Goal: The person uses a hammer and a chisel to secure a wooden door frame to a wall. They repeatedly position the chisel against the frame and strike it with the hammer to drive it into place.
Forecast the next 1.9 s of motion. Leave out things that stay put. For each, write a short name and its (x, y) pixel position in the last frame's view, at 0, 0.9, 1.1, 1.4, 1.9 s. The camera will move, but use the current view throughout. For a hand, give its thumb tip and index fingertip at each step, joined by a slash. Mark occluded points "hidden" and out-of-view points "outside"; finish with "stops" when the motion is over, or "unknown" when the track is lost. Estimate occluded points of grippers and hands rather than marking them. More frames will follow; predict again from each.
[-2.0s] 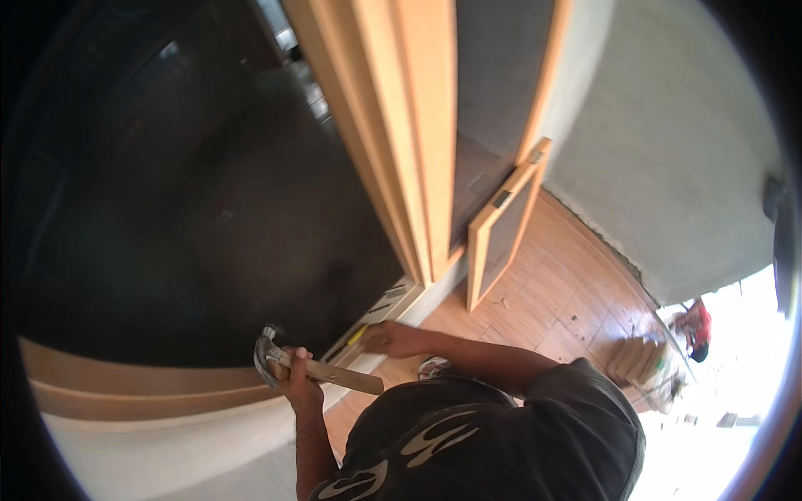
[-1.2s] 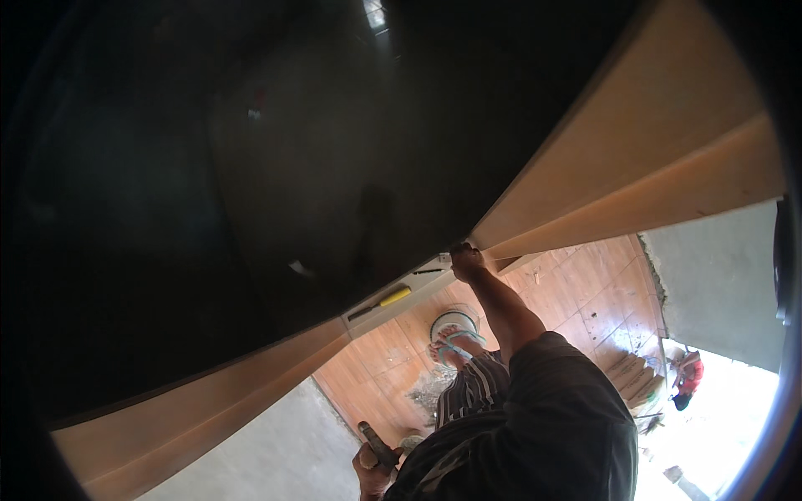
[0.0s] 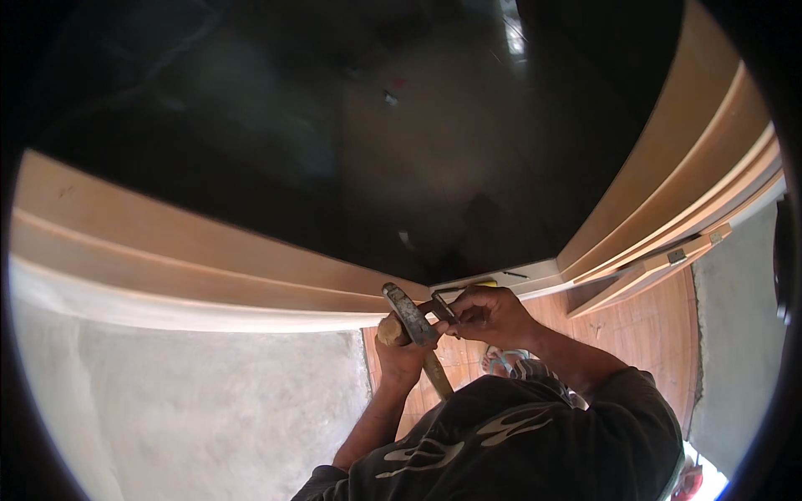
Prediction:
claw hammer with wooden handle: (420, 338) (413, 345) (422, 310) (418, 309) (420, 332)
wide chisel with wooden handle: (390, 331) (384, 342) (406, 316) (401, 317) (413, 347)
metal hinge: (444, 308) (453, 325) (455, 305) (469, 253) (496, 109)
left hand: (442, 327)/(425, 313) (424, 328)/(413, 324) (437, 311)/(422, 304) (428, 316)/(413, 307) (431, 342)/(427, 340)
right hand: (453, 334)/(448, 317) (448, 330)/(431, 304) (450, 308)/(433, 288) (439, 297)/(429, 284) (495, 113)/(490, 100)

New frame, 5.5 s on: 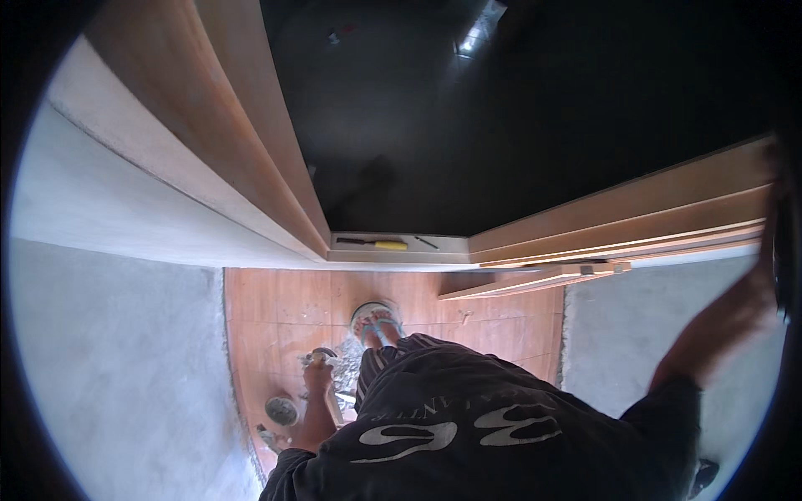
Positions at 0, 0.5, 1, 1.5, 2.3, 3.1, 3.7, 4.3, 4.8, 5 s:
claw hammer with wooden handle: (326, 380) (316, 407) (324, 397) (333, 380) (462, 255) (533, 265) (551, 286) (522, 274) (548, 253) (583, 217)
wide chisel with wooden handle: (315, 361) (307, 396) (317, 383) (326, 367) (453, 243) (487, 300) (505, 232) (496, 236) (353, 126) (302, 94)
metal hinge: hidden (489, 242) (460, 239) (459, 241) (475, 250) stops
left hand: (332, 365)/(324, 368) (323, 401)/(317, 404) (331, 391)/(326, 392) (340, 378)/(334, 378) (478, 261)/(458, 236) (497, 293)/(524, 278) (496, 290)/(541, 274) (499, 254)/(489, 229) (387, 127)/(362, 124) (334, 82)/(312, 87)
right hand: (742, 172)/(718, 131) (481, 246)/(471, 247) (454, 251)/(446, 243) (455, 249)/(455, 236) (436, 293)/(437, 284) (507, 275)/(503, 272) (519, 314)/(520, 290) (484, 301)/(480, 284) (524, 263)/(520, 243) (567, 232)/(569, 218)

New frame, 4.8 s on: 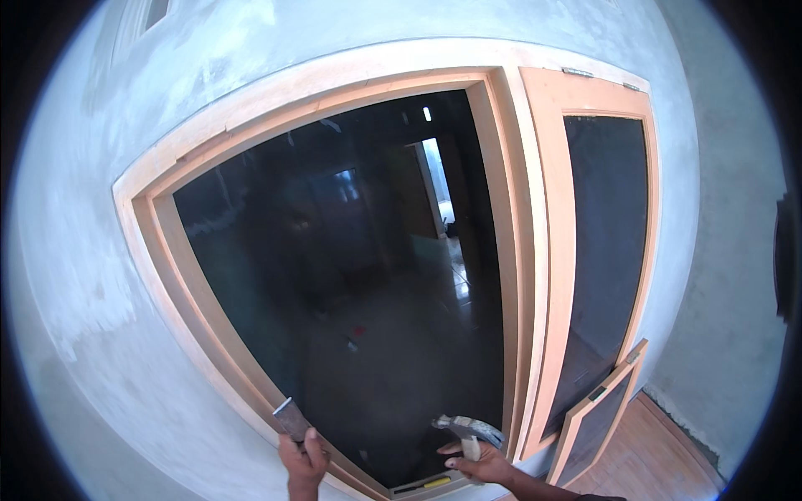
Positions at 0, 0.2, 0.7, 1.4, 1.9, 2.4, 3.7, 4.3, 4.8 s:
claw hammer with wooden handle: (470, 443) (490, 403) (501, 382) (506, 375) (573, 409) (602, 441) (581, 449) (542, 422) (521, 392)
wide chisel with wooden handle: (299, 433) (283, 425) (288, 424) (323, 396) (391, 186) (409, 157) (402, 156) stops
left hand: (310, 431)/(305, 432) (292, 418)/(286, 421) (293, 419)/(285, 418) (330, 381)/(313, 354) (410, 160)/(386, 142) (410, 119)/(405, 110) (397, 112)/(407, 108) stops
right hand: (448, 459)/(445, 449) (478, 422)/(482, 411) (493, 394)/(497, 381) (494, 388)/(498, 379) (545, 426)/(551, 425) (580, 459)/(587, 459) (564, 467)/(570, 471) (533, 438)/(548, 426) (517, 411)/(533, 395)

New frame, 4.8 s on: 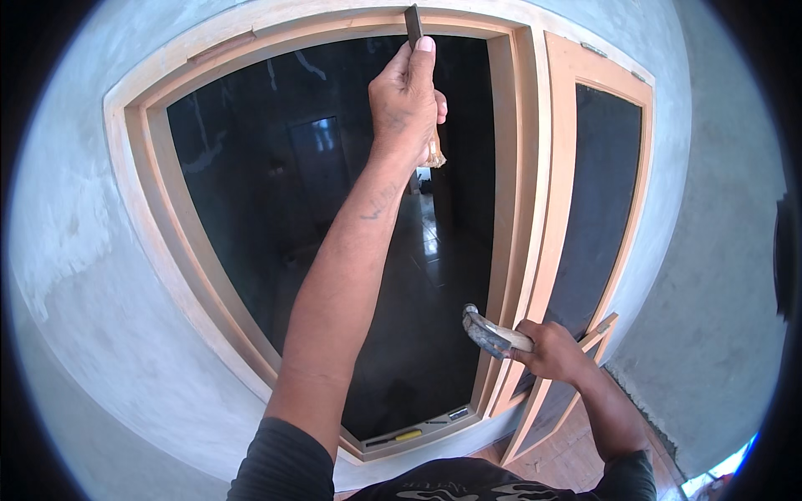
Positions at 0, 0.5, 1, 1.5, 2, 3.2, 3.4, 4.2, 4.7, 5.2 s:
claw hammer with wooden handle: (509, 338) (493, 320) (502, 305) (490, 182) (516, 286) (525, 301) (525, 303) (474, 322) (472, 205) (464, 221)
right hand: (505, 356)/(519, 343) (497, 331)/(512, 312) (514, 281)/(509, 268) (514, 206)/(517, 188) (542, 287)/(535, 279) (549, 305)/(542, 296) (548, 306)/(542, 297) (501, 322)/(497, 314) (491, 235)/(494, 223) (491, 229)/(488, 217)

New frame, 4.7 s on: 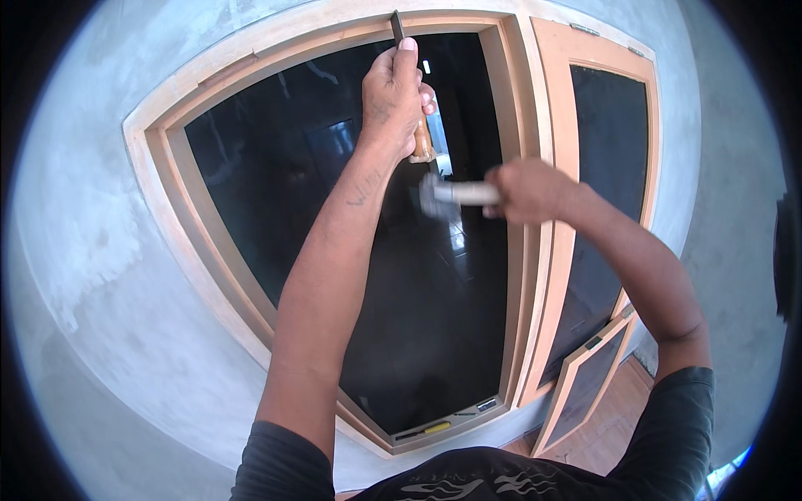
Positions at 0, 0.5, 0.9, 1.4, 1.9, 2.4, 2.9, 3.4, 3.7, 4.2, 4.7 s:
claw hammer with wooden handle: (482, 193) (476, 209) (495, 246) (484, 161) (498, 261) (506, 271) (505, 274) (491, 275) (478, 237) (509, 232) (514, 387)
wide chisel with wooden handle: (410, 88) (410, 87) (410, 87) (407, 88) (407, 88) (406, 88) (406, 87) (409, 89) (411, 86) (413, 94) (429, 118)
left hand: (413, 41)/(422, 53) (415, 44)/(424, 56) (415, 40)/(423, 55) (413, 41)/(422, 55) (411, 48)/(418, 55) (411, 48)/(418, 55) (410, 46)/(418, 53) (412, 44)/(420, 52) (411, 43)/(420, 54) (418, 48)/(424, 63) (446, 76)/(439, 79)
right hand: (503, 221)/(505, 210) (502, 216)/(499, 204) (521, 249)/(515, 242) (510, 192)/(507, 178) (524, 263)/(519, 254) (531, 270)/(526, 264) (530, 273)/(527, 268) (512, 255)/(509, 248) (504, 226)/(499, 217) (533, 232)/(529, 219) (514, 400)/(520, 389)

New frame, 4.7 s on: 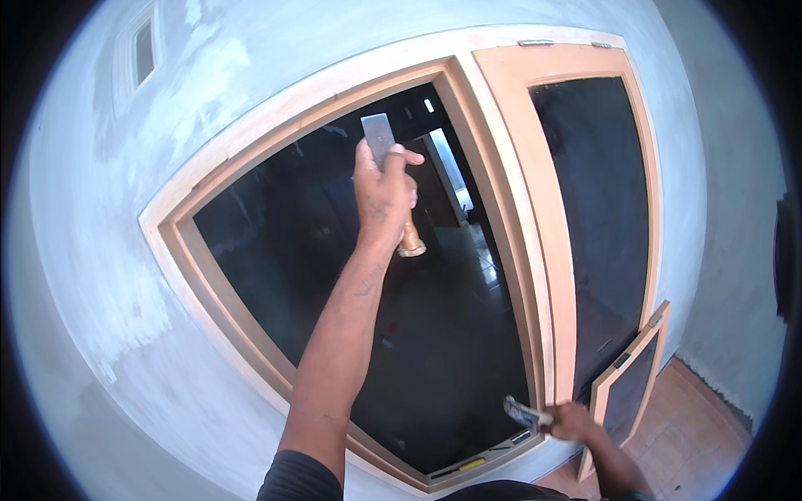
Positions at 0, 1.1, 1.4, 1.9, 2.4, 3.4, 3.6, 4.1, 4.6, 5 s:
claw hammer with wooden handle: (536, 418) (542, 453) (542, 456) (533, 463) (535, 461) (537, 462) (536, 461) (537, 445) (538, 426) (531, 313)
wide chisel with wooden handle: (395, 185) (422, 140) (411, 145) (398, 146) (397, 145) (400, 145) (400, 144) (403, 143) (415, 140) (418, 138)
left hand: (400, 142)/(397, 144) (408, 94)/(414, 93) (392, 99)/(396, 92) (386, 97)/(391, 95) (387, 94)/(391, 95) (391, 91)/(391, 95) (390, 89)/(391, 93) (392, 87)/(393, 94) (400, 87)/(405, 96) (403, 87)/(414, 103)
right hand: (536, 432)/(544, 419) (537, 470)/(552, 462) (538, 474)/(553, 465) (531, 478)/(542, 472) stops

